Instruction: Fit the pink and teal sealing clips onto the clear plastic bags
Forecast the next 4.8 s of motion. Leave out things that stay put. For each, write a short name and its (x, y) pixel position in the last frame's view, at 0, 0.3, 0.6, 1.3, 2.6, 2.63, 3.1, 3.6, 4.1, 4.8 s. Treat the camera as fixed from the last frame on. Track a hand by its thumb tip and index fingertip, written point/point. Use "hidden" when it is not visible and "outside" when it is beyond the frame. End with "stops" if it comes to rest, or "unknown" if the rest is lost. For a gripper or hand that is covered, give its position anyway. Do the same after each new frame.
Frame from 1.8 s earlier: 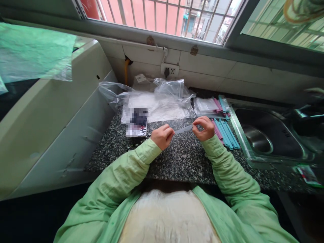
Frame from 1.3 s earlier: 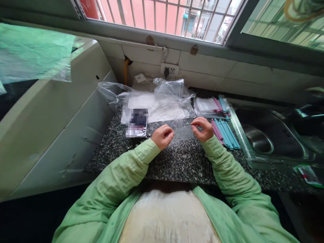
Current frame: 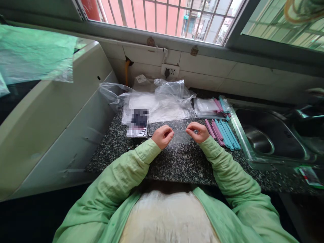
right hand: (185, 130)/(187, 132) (186, 130)/(187, 133) (185, 130)/(187, 133) (185, 129)/(188, 133) (183, 132)/(185, 135) (183, 133)/(185, 135) (183, 135)/(185, 137) (180, 136)/(183, 138) (182, 134)/(184, 137) (181, 133)/(183, 137)

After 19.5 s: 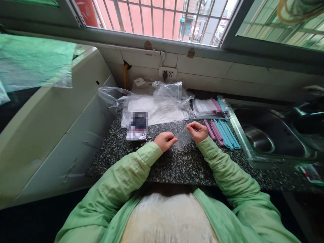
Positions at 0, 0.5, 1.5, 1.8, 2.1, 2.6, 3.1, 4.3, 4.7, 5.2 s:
small clear plastic bag: (182, 138) (182, 139) (180, 141) (181, 141) (180, 141) (178, 144) (178, 144) (176, 146) (175, 141) (176, 141)
right hand: (186, 126)/(187, 128) (185, 128)/(186, 130) (183, 129)/(184, 131) (183, 129)/(183, 131) (183, 130)/(183, 132) (180, 133)/(180, 135) (181, 132)/(181, 135) (178, 134)/(177, 136) (180, 132)/(180, 135) (180, 132)/(181, 135)

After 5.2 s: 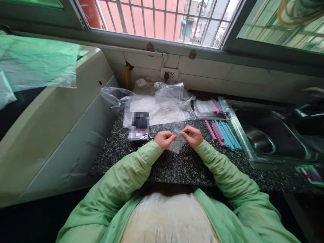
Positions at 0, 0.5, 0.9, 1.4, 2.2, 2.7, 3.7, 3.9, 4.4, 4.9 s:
small clear plastic bag: (177, 141) (174, 144) (174, 142) (174, 141) (175, 136) (175, 135) (173, 140) (172, 140) (171, 142) (170, 142)
pink sealing clip: (211, 130) (211, 130) (211, 130) (211, 130) (209, 128) (209, 126) (182, 134) (178, 134) (175, 135) (175, 135)
left hand: (178, 136)/(175, 141) (176, 133)/(175, 138) (175, 132)/(174, 136) (174, 131)/(175, 135) (175, 133)/(174, 136) (175, 132)/(175, 134) (175, 131)/(175, 135) (175, 133)/(176, 136) (172, 138)/(176, 137) (175, 129)/(172, 138)
right hand: (181, 132)/(182, 135) (178, 135)/(179, 137) (180, 134)/(180, 136) (181, 132)/(181, 135) (193, 124)/(194, 125) (206, 124)/(212, 126) (180, 135)/(180, 134) (179, 136)/(179, 134) (177, 139)/(177, 137) (176, 139)/(177, 138)

